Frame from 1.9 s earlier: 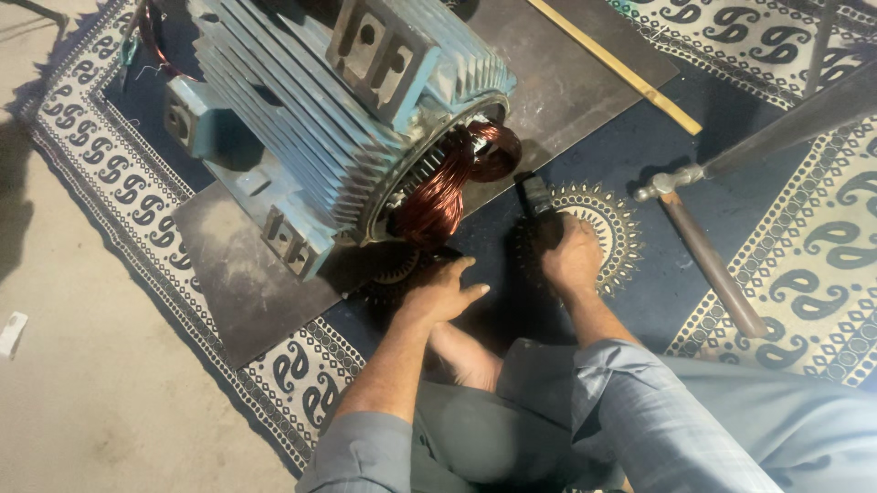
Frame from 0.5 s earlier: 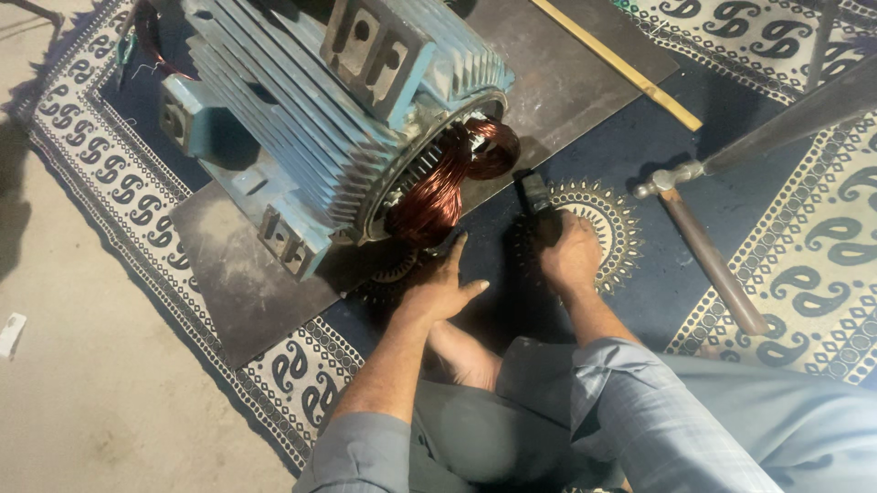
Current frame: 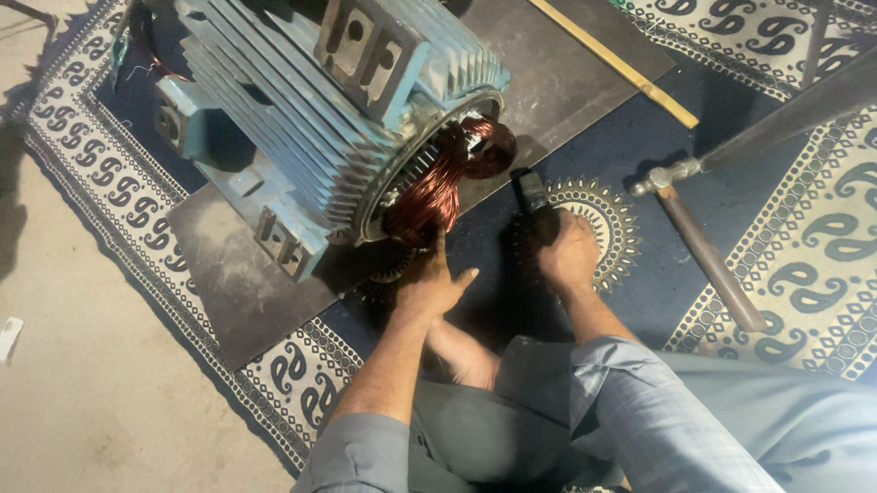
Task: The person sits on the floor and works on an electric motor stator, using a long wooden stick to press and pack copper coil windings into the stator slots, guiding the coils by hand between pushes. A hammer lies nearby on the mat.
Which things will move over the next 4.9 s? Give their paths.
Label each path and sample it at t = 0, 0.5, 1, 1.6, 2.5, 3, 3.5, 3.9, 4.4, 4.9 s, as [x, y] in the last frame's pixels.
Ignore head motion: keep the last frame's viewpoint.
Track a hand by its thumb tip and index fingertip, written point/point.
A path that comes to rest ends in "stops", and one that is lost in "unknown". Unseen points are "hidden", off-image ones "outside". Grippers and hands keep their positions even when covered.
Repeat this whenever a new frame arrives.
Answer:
long flat wooden stick: [611, 58] [611, 58] [611, 58] [602, 49] [604, 95] [580, 386] [531, 382] [558, 358] [559, 357] [572, 378]
short wooden-handled tool with black head: [541, 219] [540, 228] [541, 227] [519, 249] stops
left hand: [476, 271]/[435, 220] [511, 256]/[471, 198] [500, 229]/[461, 197] [479, 207]/[433, 165] [473, 226]/[436, 188] [469, 254]/[421, 217] [445, 203]/[402, 177] [456, 194]/[433, 180] [477, 214]/[459, 191] [477, 206]/[460, 192]
right hand: [543, 237]/[557, 218] [536, 240]/[557, 221] [545, 244]/[569, 224] [631, 138]/[675, 95] [648, 162]/[672, 155] [557, 484]/[576, 467] outside outside outside outside

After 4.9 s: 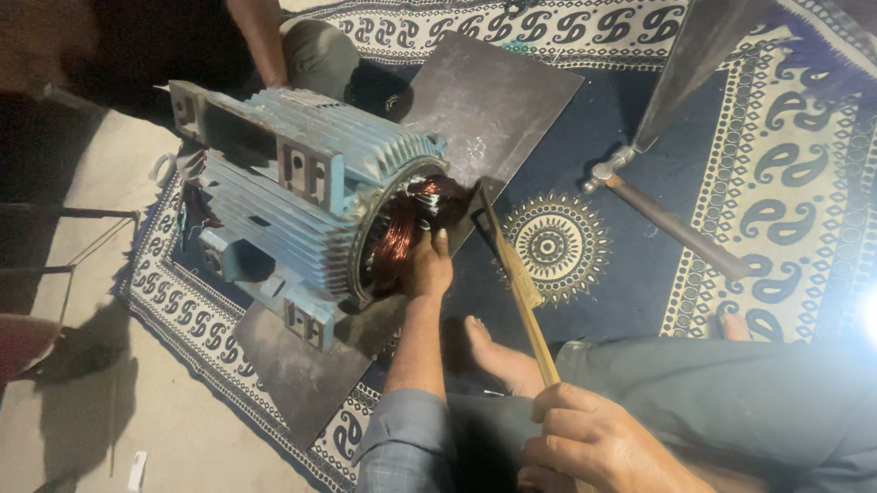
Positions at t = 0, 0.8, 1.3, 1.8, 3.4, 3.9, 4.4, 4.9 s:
long flat wooden stick: [536, 336] [579, 348] [551, 356] [530, 373] hidden hidden hidden [593, 442]
left hand: [443, 231]/[431, 226] [456, 237]/[413, 215] unknown
right hand: [531, 479]/[537, 459] [606, 486]/[609, 461] outside/[586, 477] outside/[581, 485] unknown

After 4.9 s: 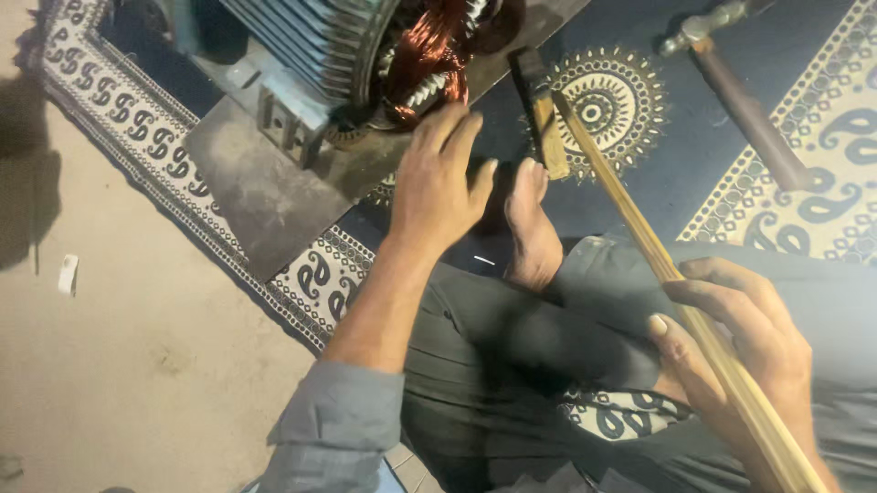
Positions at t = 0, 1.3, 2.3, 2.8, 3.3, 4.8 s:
long flat wooden stick: [682, 294] [565, 216] [544, 197] [584, 207] [594, 249] [569, 221]
left hand: [489, 167]/[472, 119] [463, 56]/[432, 60] [479, 64]/[457, 56] [480, 58]/[458, 59] [484, 66]/[469, 64] [489, 66]/[469, 58]
right hand: [661, 328]/[684, 292] [528, 242]/[551, 202] [514, 298]/[542, 276] [542, 285]/[583, 278] [592, 382]/[632, 371] [536, 328]/[588, 299]

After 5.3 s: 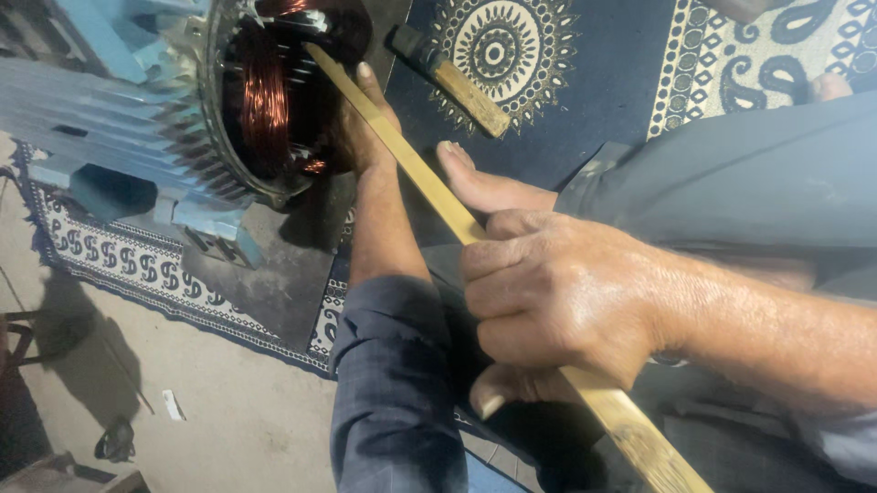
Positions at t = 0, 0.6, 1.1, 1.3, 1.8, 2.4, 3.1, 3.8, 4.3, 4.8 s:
long flat wooden stick: [491, 257] [505, 236] [518, 266] [444, 233] [487, 238] [496, 268] [547, 260] [392, 248] [406, 242] [442, 236]
right hand: [488, 415]/[544, 348] [493, 378]/[559, 322] [537, 439]/[602, 377] [437, 378]/[487, 315] [474, 359]/[530, 310] [566, 441]/[575, 387] [559, 402]/[612, 360] [387, 318]/[399, 277] [396, 329]/[406, 287] [441, 336]/[459, 288]

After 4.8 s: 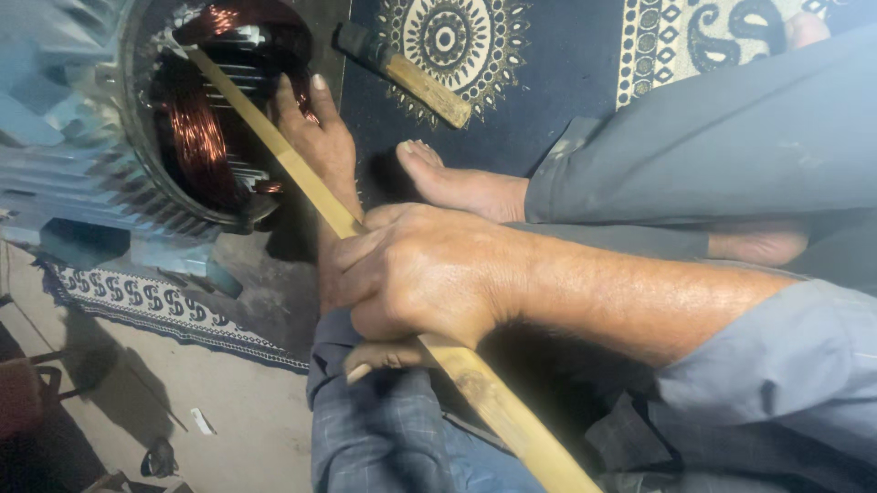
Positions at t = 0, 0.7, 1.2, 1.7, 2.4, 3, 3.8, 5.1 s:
long flat wooden stick: [377, 267] [487, 288] [336, 261] [337, 258] [453, 265] [417, 296] [479, 278] [416, 269]
left hand: [315, 91]/[284, 81] [307, 76]/[306, 76] [315, 81]/[292, 67] [311, 83]/[287, 71] [308, 88]/[279, 84] [311, 81]/[286, 70] [315, 87]/[287, 81] [325, 90]/[270, 68]
right hand: [384, 376]/[403, 319] [512, 447]/[562, 396] [330, 328]/[339, 291] [322, 329]/[342, 287] [441, 399]/[500, 334] [455, 463]/[489, 395] [487, 410]/[536, 350] [421, 379]/[464, 324]

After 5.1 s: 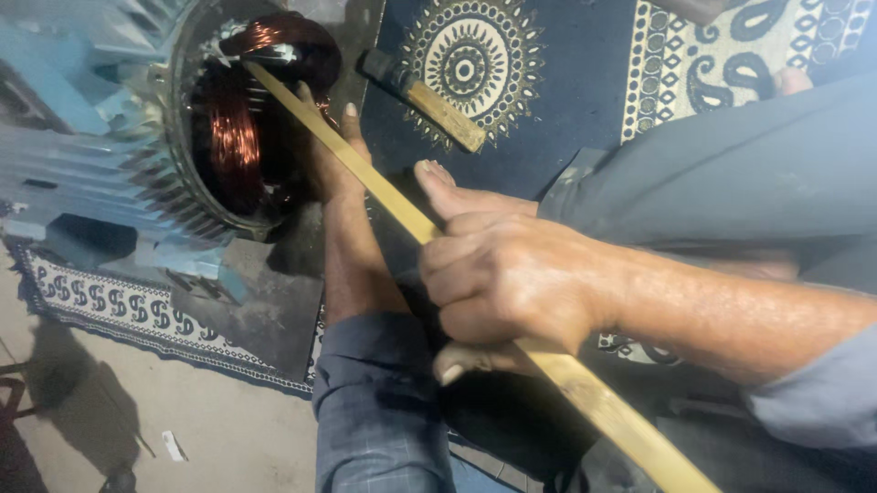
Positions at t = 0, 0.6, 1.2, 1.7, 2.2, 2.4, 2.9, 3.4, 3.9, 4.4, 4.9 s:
long flat wooden stick: [459, 267] [538, 310] [450, 290] [421, 263] [400, 257] [489, 274] [405, 268] [483, 262] [422, 294] [400, 271] [516, 285]
left hand: [351, 108]/[300, 85] [342, 96]/[317, 92] [331, 82]/[300, 88] [366, 104]/[311, 84] [371, 106]/[311, 86] [372, 110]/[327, 96] [393, 113]/[313, 76] [387, 109]/[317, 81] [387, 116]/[313, 77] [383, 113]/[308, 79] [365, 107]/[303, 87]
right hand: [462, 374]/[504, 322] [608, 484]/[624, 433] [515, 448]/[521, 393] [451, 417]/[483, 351] [394, 359]/[429, 309] [484, 411]/[544, 347] [411, 413]/[452, 340] [484, 409]/[537, 346] [451, 446]/[483, 375] [374, 332]/[386, 293] [559, 429]/[581, 381]

